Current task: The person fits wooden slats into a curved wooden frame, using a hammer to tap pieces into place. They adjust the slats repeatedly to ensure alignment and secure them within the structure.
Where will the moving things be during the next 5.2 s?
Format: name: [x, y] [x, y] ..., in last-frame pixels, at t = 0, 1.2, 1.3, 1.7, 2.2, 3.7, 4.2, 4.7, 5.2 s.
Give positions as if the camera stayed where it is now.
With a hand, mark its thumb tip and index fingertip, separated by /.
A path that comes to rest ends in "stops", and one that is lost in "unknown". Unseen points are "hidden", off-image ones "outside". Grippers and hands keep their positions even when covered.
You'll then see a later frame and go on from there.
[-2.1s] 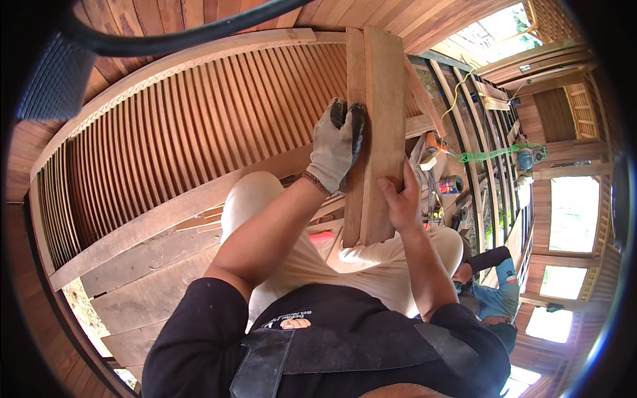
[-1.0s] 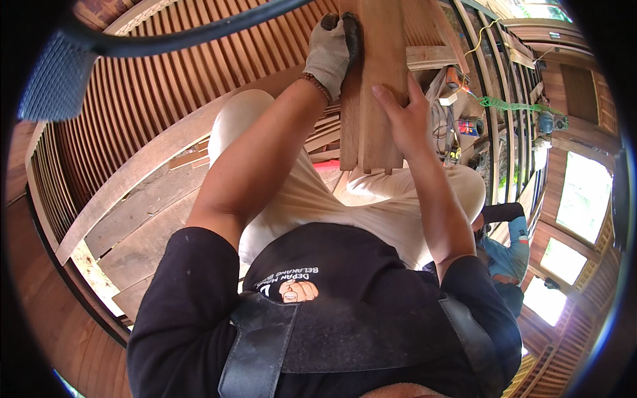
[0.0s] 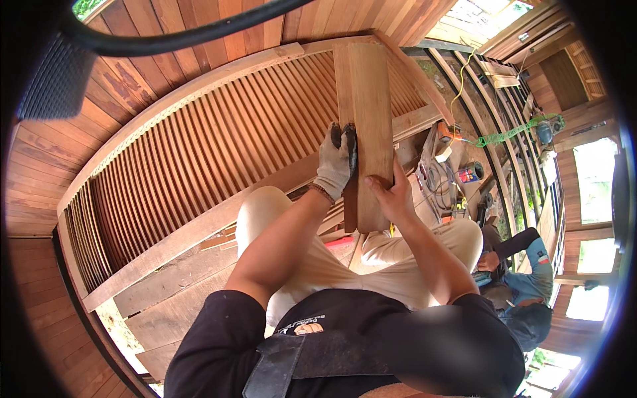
wide wooden plank with tenons: [371, 134] [340, 100] [337, 100] [328, 99] [322, 99] [320, 98] [322, 97] stops
narrow wooden slat: [347, 134] [325, 107] [324, 107] [314, 106] [309, 106] [302, 111] [305, 108] stops
long wooden frame rail: [204, 225] [245, 205] [247, 207] [250, 211] [245, 219] [257, 208] stops
left hand: [345, 131]/[341, 126] [346, 169]/[331, 144] [347, 171]/[330, 145] [347, 178]/[332, 154] [349, 182]/[331, 158] [303, 127]/[296, 122] [308, 129]/[298, 120] stops
right hand: [367, 179]/[386, 147] [348, 107]/[349, 103] [345, 106]/[346, 102] [336, 107]/[336, 100] [330, 107]/[333, 99] [328, 104]/[330, 98] [329, 104]/[333, 97] [332, 102]/[334, 97] [335, 106]/[335, 98]

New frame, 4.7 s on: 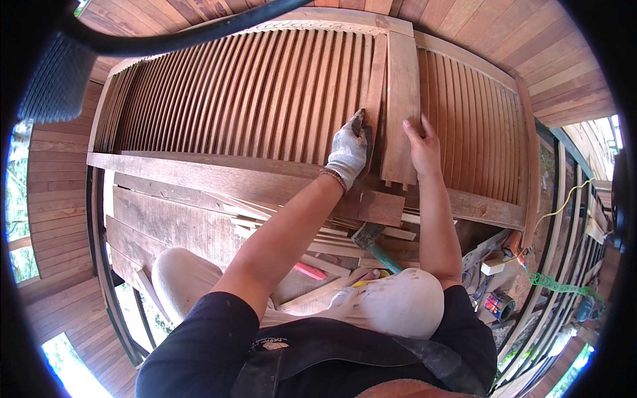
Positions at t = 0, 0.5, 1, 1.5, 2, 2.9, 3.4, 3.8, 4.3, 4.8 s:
wide wooden plank with tenons: [403, 106] [405, 110] [407, 110] [414, 113] [415, 115] [420, 121] [414, 121] [413, 119] [405, 113] [405, 110]
narrow wooden slat: [375, 105] [377, 105] [381, 104] [383, 105] [392, 109] [393, 114] [388, 109] [387, 114] [380, 109] [382, 107]
left hand: [360, 129]/[360, 111] [360, 130]/[362, 111] [367, 128]/[367, 109] [373, 124]/[372, 117] [384, 132]/[379, 113] [386, 132]/[381, 111] [381, 131]/[374, 108] [378, 134]/[374, 114] [367, 133]/[368, 112] [373, 129]/[369, 112]
right hand: [404, 119]/[418, 114] [407, 126]/[418, 117] [409, 125]/[417, 117] [417, 129]/[426, 123] [419, 133]/[426, 126] [420, 136]/[424, 126] [417, 135]/[422, 125] [415, 132]/[423, 124] [406, 125]/[417, 114] [408, 125]/[417, 116]

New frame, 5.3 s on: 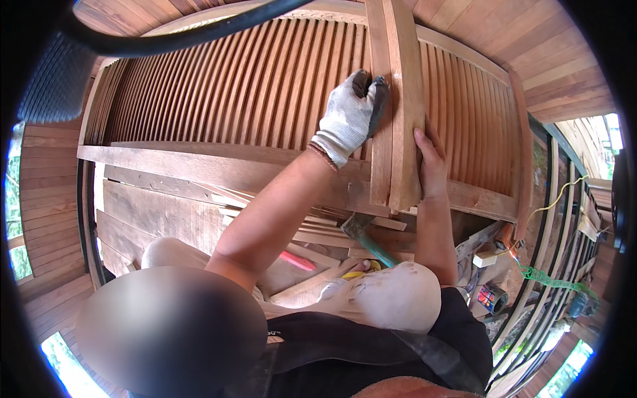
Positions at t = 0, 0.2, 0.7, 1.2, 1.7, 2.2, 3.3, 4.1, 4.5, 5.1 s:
wide wooden plank with tenons: [408, 99] [401, 104] [394, 106] [387, 111] [387, 109] [376, 97] [365, 145] [346, 141] [350, 139] [376, 118]
narrow wooden slat: [381, 98] [374, 105] [365, 109] [355, 113] [362, 111] [335, 97] [396, 139] [378, 140] [370, 125] [369, 92]
left hand: [380, 82]/[376, 85] [372, 81]/[373, 87] [359, 87]/[359, 93] [350, 94]/[343, 96] [357, 91]/[349, 88] [350, 55]/[353, 53] [371, 111]/[379, 108] [359, 121]/[352, 113] [323, 90]/[335, 91] [379, 135]/[383, 130]
right hand: [417, 128]/[416, 114] [416, 132]/[401, 114] [402, 130]/[402, 111] [390, 136]/[398, 113] [391, 132]/[395, 117] [364, 168]/[384, 130] [397, 157]/[409, 170] [371, 157]/[383, 171] [410, 131]/[395, 127] [426, 114]/[413, 103]

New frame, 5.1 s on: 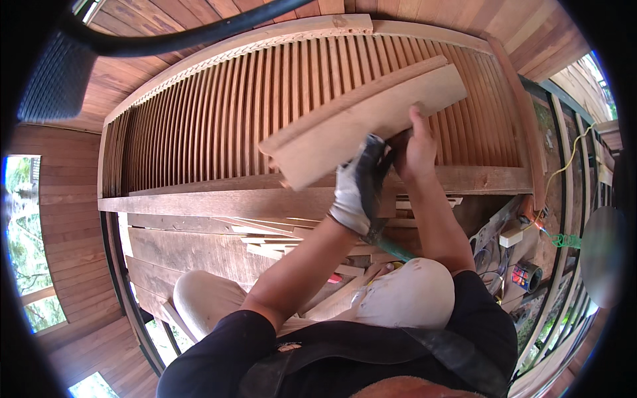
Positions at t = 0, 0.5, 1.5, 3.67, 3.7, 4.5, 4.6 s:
wide wooden plank with tenons: [366, 123] [387, 115] [375, 102] [383, 98] [384, 98] [382, 94] [382, 93]
narrow wooden slat: [353, 100] [361, 117] [351, 104] [359, 105] [359, 105] [366, 102] [366, 102]
left hand: [371, 140]/[375, 133] [338, 131]/[340, 132] [348, 145]/[344, 134] [357, 143]/[352, 124] [357, 141]/[352, 122] [354, 73]/[344, 61] [354, 72]/[344, 61]
right hand: [414, 108]/[400, 100] [391, 76]/[395, 71] [378, 64]/[385, 63] [364, 87]/[384, 69] [364, 87]/[384, 68] [376, 95]/[388, 79] [375, 94]/[386, 80]

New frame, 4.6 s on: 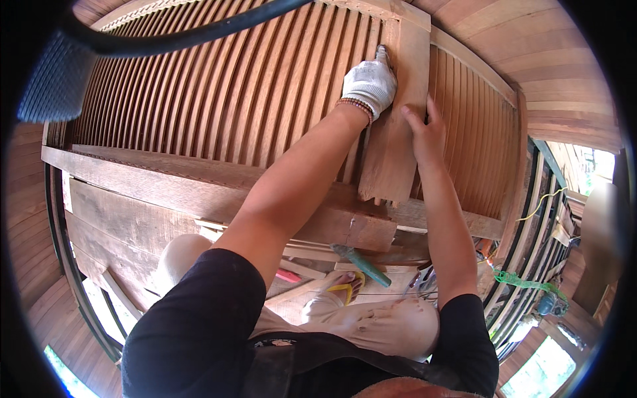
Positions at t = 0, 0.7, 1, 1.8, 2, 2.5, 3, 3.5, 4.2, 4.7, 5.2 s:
wide wooden plank with tenons: [408, 105] [410, 107] [409, 108] [410, 100] [408, 102] [401, 116] [399, 120] [391, 123] [393, 141] [392, 146] [393, 148]
narrow wooden slat: [383, 105] [385, 107] [384, 108] [384, 102] [381, 104] [373, 112] [357, 108] [346, 112] [356, 167] [351, 177] [353, 180]
long wooden frame rail: [204, 197] [204, 197] [204, 197] [204, 197] [204, 197] [204, 197] [238, 207] [254, 203] [233, 202] stops
left hand: [385, 69]/[376, 49] [386, 69]/[378, 48] [383, 69]/[379, 48] [384, 66]/[379, 46] [391, 70]/[380, 55] [418, 77]/[379, 40] [401, 71]/[382, 51] [394, 67]/[380, 40] [422, 110]/[400, 49] [422, 104]/[400, 45] [422, 103]/[402, 47]
right hand: [403, 106]/[416, 91] [403, 106]/[423, 95] [400, 107]/[423, 94] [403, 104]/[422, 94] [400, 104]/[417, 92] [413, 109]/[422, 91] [367, 239]/[387, 205] [367, 235]/[396, 205] [372, 231]/[395, 208] [369, 235]/[394, 206] [368, 236]/[397, 206]

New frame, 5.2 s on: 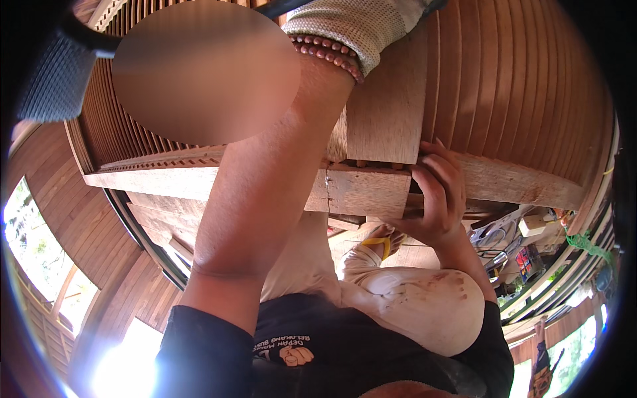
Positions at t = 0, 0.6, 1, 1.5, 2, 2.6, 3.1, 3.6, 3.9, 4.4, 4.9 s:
wide wooden plank with tenons: [392, 70] [394, 77] [405, 75] outside outside outside outside outside outside outside outside
narrow wooden slat: [338, 129] [342, 138] [349, 136] outside outside outside outside outside outside outside outside
long wooden frame rail: [214, 183] [215, 184] [218, 178] [187, 180] [163, 186] [126, 171] stops
left hand: outside outside outside [318, 204]/[309, 136] [326, 195]/[321, 132] outside outside outside outside outside outside
right hand: [378, 204]/[414, 165] [378, 206]/[415, 166] [386, 194]/[429, 152] [386, 193]/[420, 136] [385, 205]/[435, 120] [369, 17]/outside [370, 28]/outside [372, 15]/outside [372, 16]/outside [365, 15]/outside [366, 13]/outside

